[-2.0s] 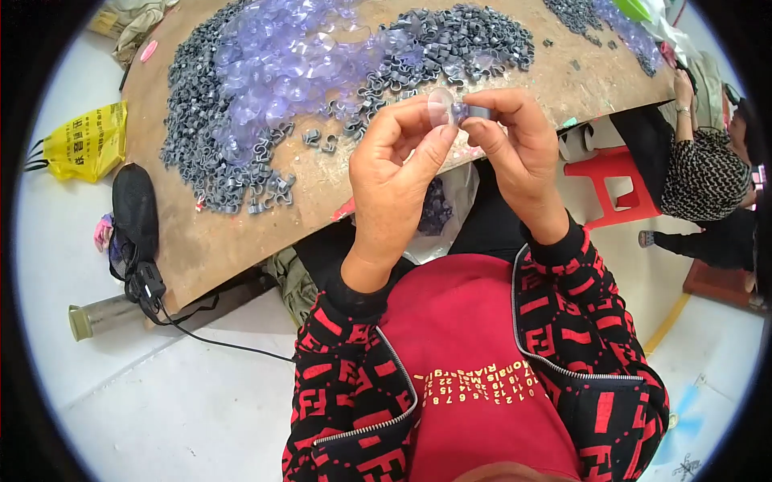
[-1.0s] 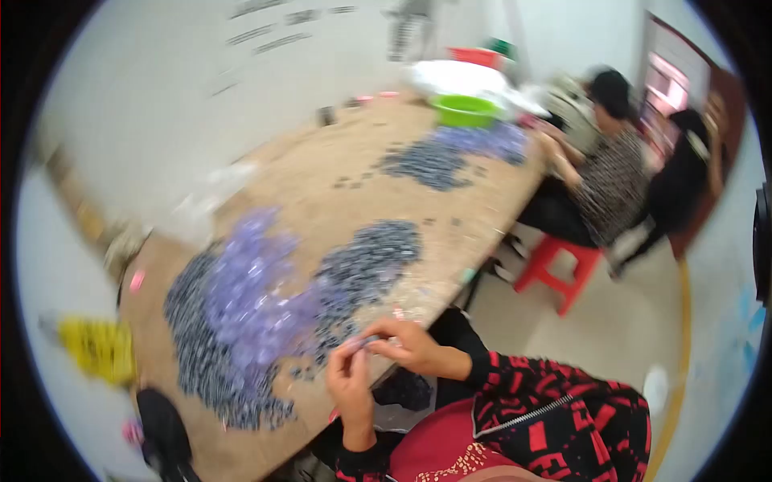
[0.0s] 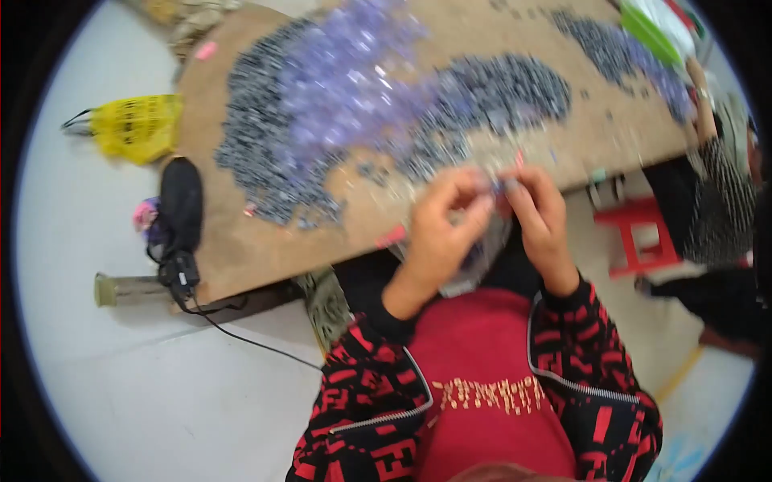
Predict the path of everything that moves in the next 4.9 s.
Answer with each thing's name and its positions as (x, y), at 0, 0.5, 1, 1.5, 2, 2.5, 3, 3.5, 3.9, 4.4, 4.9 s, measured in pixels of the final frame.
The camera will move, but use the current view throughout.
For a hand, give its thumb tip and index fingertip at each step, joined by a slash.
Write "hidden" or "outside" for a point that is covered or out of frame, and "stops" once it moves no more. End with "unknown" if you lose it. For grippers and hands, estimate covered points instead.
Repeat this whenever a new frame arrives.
translucent purple suction cup: (492, 188) (488, 241) hidden hidden hidden hidden hidden hidden hidden hidden hidden
gray plastic clip: (507, 184) (501, 238) hidden hidden hidden hidden hidden hidden hidden hidden hidden
translucent purple suction cup: hidden hidden hidden hidden (407, 94) (484, 154) (474, 169) (469, 168) (515, 166) (502, 166) (483, 179)
gray plastic clip: hidden hidden hidden hidden hidden hidden hidden hidden hidden (451, 145) (455, 169)
left hand: (487, 202)/(484, 187) (481, 252)/(483, 242) (456, 232)/(447, 221) (372, 186)/(362, 174) (387, 157)/(379, 145) (391, 150)/(400, 138) (368, 147)/(371, 130) (385, 150)/(386, 135) (462, 164)/(464, 158) (452, 152)/(448, 150) (458, 177)/(457, 168)
right hand: (514, 187)/(504, 178) (509, 235)/(497, 234) (498, 243)/(491, 232) (393, 147)/(384, 137) (423, 98)/(417, 92) (494, 145)/(485, 138) (487, 163)/(480, 158) (483, 165)/(477, 156) (523, 165)/(522, 160) (515, 168)/(510, 148) (491, 187)/(484, 162)

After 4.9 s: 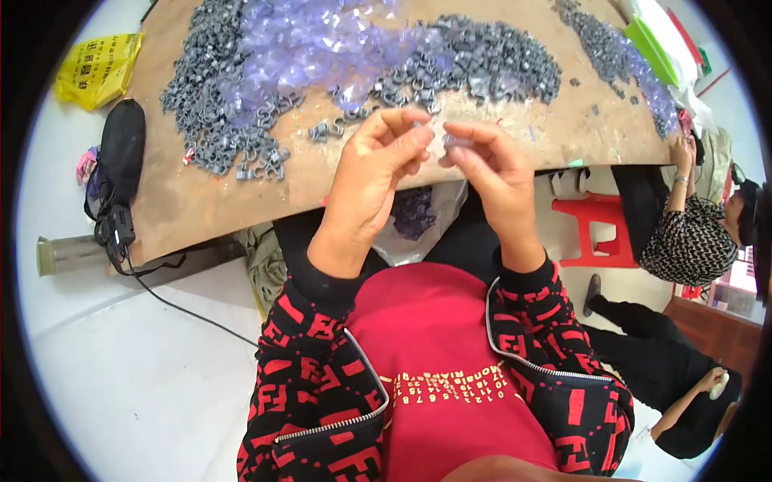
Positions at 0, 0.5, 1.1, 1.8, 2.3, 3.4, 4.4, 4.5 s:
translucent purple suction cup: (452, 141) (453, 114) (431, 121) (451, 138) (440, 130) (437, 144) stops
gray plastic clip: (421, 125) (446, 135) (440, 141) (451, 136) (459, 132) (457, 152) (466, 156) (464, 157)
left hand: (423, 135)/(423, 124) (446, 148)/(438, 126) (433, 132)/(426, 126) (443, 154)/(439, 142) (430, 135)/(427, 132) (427, 139)/(428, 138) stops
right hand: (461, 151)/(456, 122) (467, 140)/(466, 116) (450, 141)/(449, 118) (460, 139)/(459, 119) (464, 139)/(461, 113) (461, 161)/(462, 139) stops

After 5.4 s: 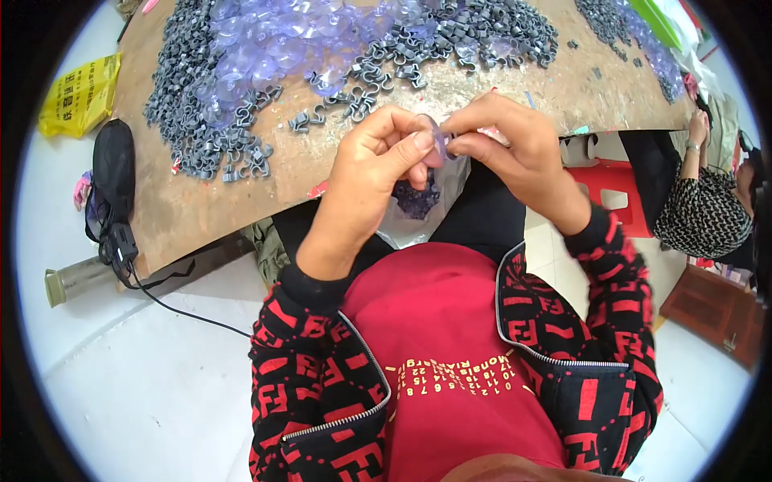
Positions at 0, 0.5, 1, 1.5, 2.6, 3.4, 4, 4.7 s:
translucent purple suction cup: (435, 141) (435, 145) (445, 148) (433, 162) (404, 133) stops
gray plastic clip: (451, 141) (453, 140) (460, 152) hidden hidden hidden hidden (414, 121)
left hand: (430, 139)/(431, 141) (425, 140)/(427, 138) (436, 149)/(437, 149) (422, 156)/(422, 161) (391, 130)/(401, 122) (389, 123)/(395, 117) (394, 118)/(401, 113) (393, 117)/(401, 113)
right hand: (456, 150)/(452, 125) (471, 137)/(463, 124) (463, 167)/(472, 149) (454, 182)/(464, 160) (421, 120)/(414, 113) (416, 118)/(413, 114) (426, 117)/(425, 114) (425, 118)/(424, 115)

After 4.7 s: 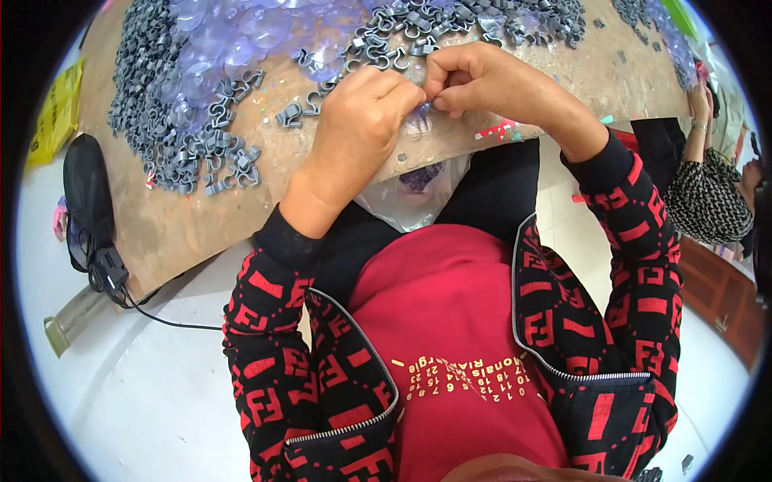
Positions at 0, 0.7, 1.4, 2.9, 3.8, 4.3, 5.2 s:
translucent purple suction cup: hidden hidden hidden (380, 91) (422, 120) (437, 120) (449, 139)
gray plastic clip: hidden hidden hidden (490, 45) (477, 115) (468, 122) (473, 146)
left hand: (403, 103)/(414, 99) (401, 105)/(411, 100) (366, 155)/(378, 136) (361, 107)/(364, 94) (412, 133)/(411, 123) (426, 137)/(424, 124) (446, 161)/(439, 147)
right hand: (441, 103)/(440, 99) (441, 106)/(438, 98) (441, 59)/(437, 41) (499, 54)/(489, 35) (482, 108)/(475, 89) (475, 129)/(474, 104) (482, 156)/(491, 140)

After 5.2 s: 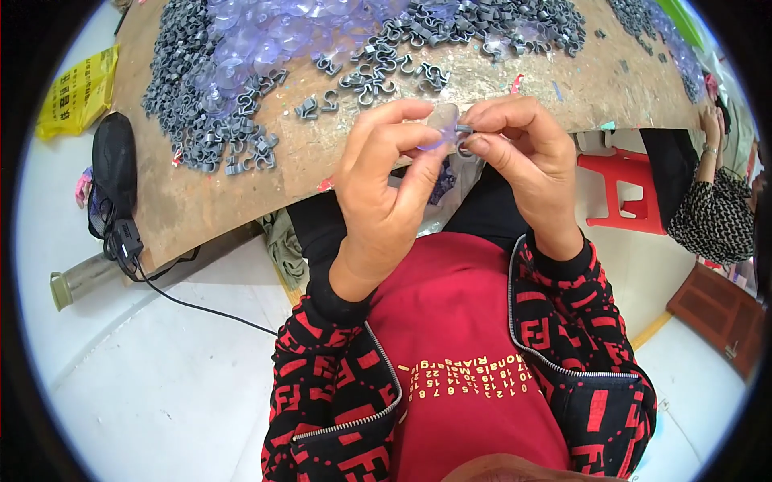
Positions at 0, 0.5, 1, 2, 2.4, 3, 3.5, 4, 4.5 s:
translucent purple suction cup: (442, 129) (422, 133) (436, 136) (447, 145) (433, 138) (423, 127) (447, 139) (449, 143) (442, 145)
gray plastic clip: (464, 136) (462, 136) (453, 130) (465, 149) (453, 139) (468, 133) (481, 129) (474, 132) (465, 138)
left hand: (440, 149)/(432, 135) (415, 133)/(414, 110) (430, 137)/(433, 127) (432, 148)/(435, 137) (430, 138)/(435, 137) (421, 130)/(423, 127) (436, 138)/(439, 132) (439, 142)/(444, 133) (434, 146)/(435, 135)
right hand: (473, 146)/(480, 129) (472, 141)/(475, 118) (466, 139)/(468, 126) (467, 138)/(469, 135) (460, 125)/(452, 117) (457, 155)/(430, 140) (489, 122)/(471, 112) (483, 136)/(472, 114) (466, 139)/(456, 121)

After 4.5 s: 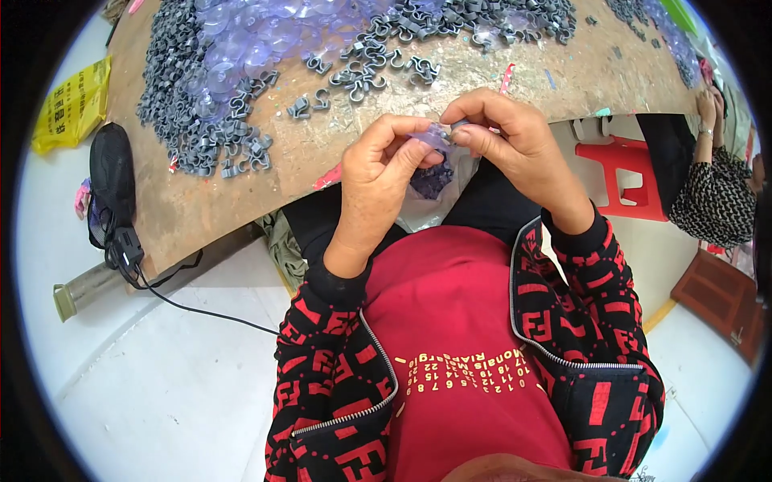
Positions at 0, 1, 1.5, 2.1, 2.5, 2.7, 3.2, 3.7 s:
translucent purple suction cup: (434, 137) (428, 131) (422, 127) (418, 129) (430, 137) (430, 143) (424, 138) (425, 129)
gray plastic clip: (457, 129) (454, 126) (451, 134) (450, 118) (448, 131) (447, 136) (445, 127) (442, 118)
left hand: (427, 139)/(427, 127) (420, 134)/(426, 127) (411, 128)/(417, 127) (410, 131)/(418, 125) (423, 136)/(427, 130) (422, 140)/(425, 132) (421, 140)/(424, 135) (414, 132)/(411, 121)
right hand: (458, 131)/(447, 113) (455, 105)/(445, 108) (453, 117)/(454, 102) (459, 132)/(447, 106) (463, 139)/(462, 123) (458, 142)/(461, 123) (458, 143)/(444, 127) (448, 123)/(449, 106)

